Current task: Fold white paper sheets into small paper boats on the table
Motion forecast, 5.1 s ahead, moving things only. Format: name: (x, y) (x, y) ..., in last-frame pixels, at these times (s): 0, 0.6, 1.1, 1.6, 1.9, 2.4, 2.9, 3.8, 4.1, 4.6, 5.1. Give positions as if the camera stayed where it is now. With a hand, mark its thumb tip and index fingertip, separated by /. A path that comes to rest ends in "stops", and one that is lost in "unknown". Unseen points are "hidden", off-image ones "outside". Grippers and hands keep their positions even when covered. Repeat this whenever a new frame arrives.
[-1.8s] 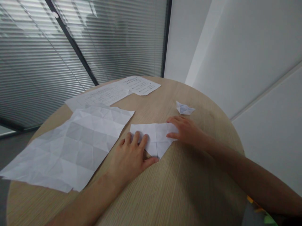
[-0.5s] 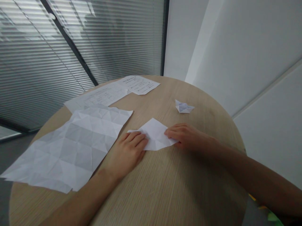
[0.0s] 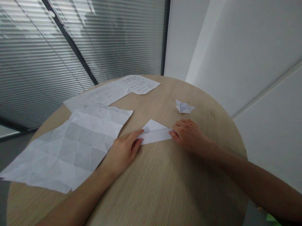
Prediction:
white paper folded into a boat: (154, 132) (153, 132) (156, 132) (143, 128) (151, 130) (154, 135) (152, 136) (152, 140) stops
left hand: (141, 140)/(144, 132) (142, 147)/(153, 143) (152, 148)/(152, 136) (143, 132)/(146, 128) (151, 139)/(152, 128) (151, 144)/(154, 137) (139, 134)/(137, 128) (141, 146)/(145, 142) (140, 148)/(155, 141) (138, 148)/(148, 145) (143, 154)/(154, 150)
right hand: (171, 132)/(175, 135) (169, 142)/(162, 142) (170, 131)/(171, 136) (159, 139)/(155, 130) (153, 142)/(150, 132) (154, 139)/(156, 127) (161, 132)/(159, 129) (163, 144)/(165, 143) (161, 144)/(160, 144) (161, 154)/(156, 155) (166, 148)/(155, 144)

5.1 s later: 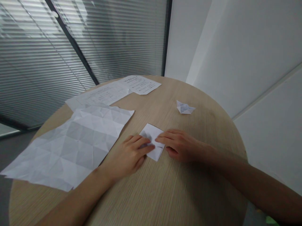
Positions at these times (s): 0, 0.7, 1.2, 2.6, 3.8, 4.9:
white paper folded into a boat: (152, 141) (153, 142) (155, 147) (156, 146) (155, 138) (158, 141)
left hand: (144, 154)/(155, 150) (145, 148)/(149, 149) (142, 143)/(149, 135) (145, 144)/(150, 135) (155, 148)/(154, 132) (153, 149)/(154, 140)
right hand: (167, 148)/(156, 144) (162, 146)/(161, 144) (164, 137)/(158, 131) (167, 141)/(167, 137) (165, 141)/(155, 136) (164, 138)/(161, 131)

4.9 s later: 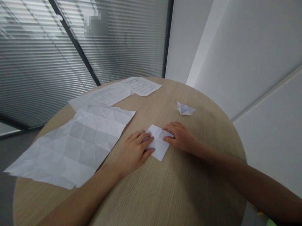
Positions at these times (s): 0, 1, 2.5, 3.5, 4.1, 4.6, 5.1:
white paper folded into a boat: (158, 142) (158, 147) (150, 140) (160, 133) (158, 132) (163, 136) (153, 145)
left hand: (153, 149)/(155, 140) (148, 147)/(148, 145) (150, 142)/(148, 124) (158, 147)/(155, 140) (156, 145)/(151, 140) (159, 148)/(155, 133) (144, 139)/(147, 139)
right hand: (164, 138)/(162, 132) (167, 139)/(164, 143) (157, 143)/(162, 148) (159, 138)/(161, 137) (155, 144)/(153, 135) (160, 140)/(161, 134) (161, 140)/(156, 135)

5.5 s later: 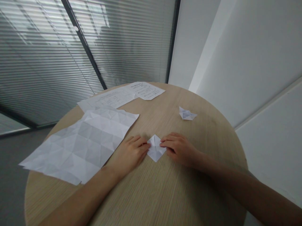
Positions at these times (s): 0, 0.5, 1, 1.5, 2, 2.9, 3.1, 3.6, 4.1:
white paper folded into a boat: (156, 148) (156, 150) (157, 155) (159, 153) (157, 146) (158, 146) (158, 151) (159, 151) (160, 144)
left hand: (146, 150)/(151, 148) (151, 150)/(147, 154) (149, 148)/(157, 140) (153, 149)/(155, 137) (153, 146)/(154, 146) (152, 148)/(155, 137) (151, 152)/(154, 152) (159, 159)/(154, 148) (156, 148)/(155, 147)
right hand: (167, 148)/(159, 148) (162, 149)/(165, 151) (161, 147)/(161, 145) (167, 149)/(162, 144) (165, 140)/(165, 143) (164, 144)/(162, 143) (166, 149)/(161, 150) (160, 154)/(155, 146) (159, 148)/(162, 151)

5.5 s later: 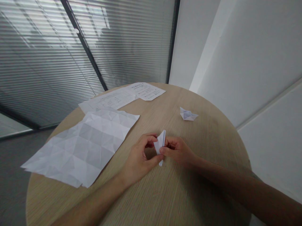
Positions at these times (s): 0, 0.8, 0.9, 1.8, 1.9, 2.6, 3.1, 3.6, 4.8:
white paper folded into a boat: (161, 146) (157, 145) (157, 143) (157, 149) (157, 148) (161, 142) (156, 148) (157, 150) (159, 143)
left hand: (162, 154)/(158, 145) (151, 144)/(158, 138) (150, 145)/(158, 139) (156, 148)/(152, 143) (156, 147)/(155, 141) (155, 151)/(158, 141) (153, 145)/(156, 145) (158, 148)/(158, 147) (156, 150)/(158, 146)
right hand: (158, 152)/(162, 153) (161, 149)/(161, 144) (161, 147)/(161, 144) (160, 149)/(159, 141) (160, 149)/(158, 143) (163, 142)/(163, 142) (161, 146)/(157, 144) (160, 148)/(160, 148) (163, 137)/(162, 142)

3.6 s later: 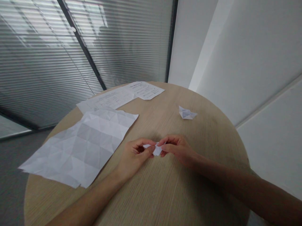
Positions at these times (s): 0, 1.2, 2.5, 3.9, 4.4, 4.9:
white paper folded into a boat: (156, 149) (158, 143) (157, 133) (178, 115) stops
creased white paper sheet: (83, 146) (83, 146) (83, 146) (79, 146) (79, 143) (161, 158)
left hand: (156, 147)/(157, 147) (154, 150)/(157, 145) (138, 134)/(138, 136) (134, 137)/(129, 125) (118, 131)/(117, 135) (130, 172)/(143, 170)
right hand: (159, 147)/(159, 147) (162, 136)/(161, 142) (177, 130)/(180, 134) (186, 117)/(188, 114) (185, 118)/(187, 116) (201, 108)/(203, 107)

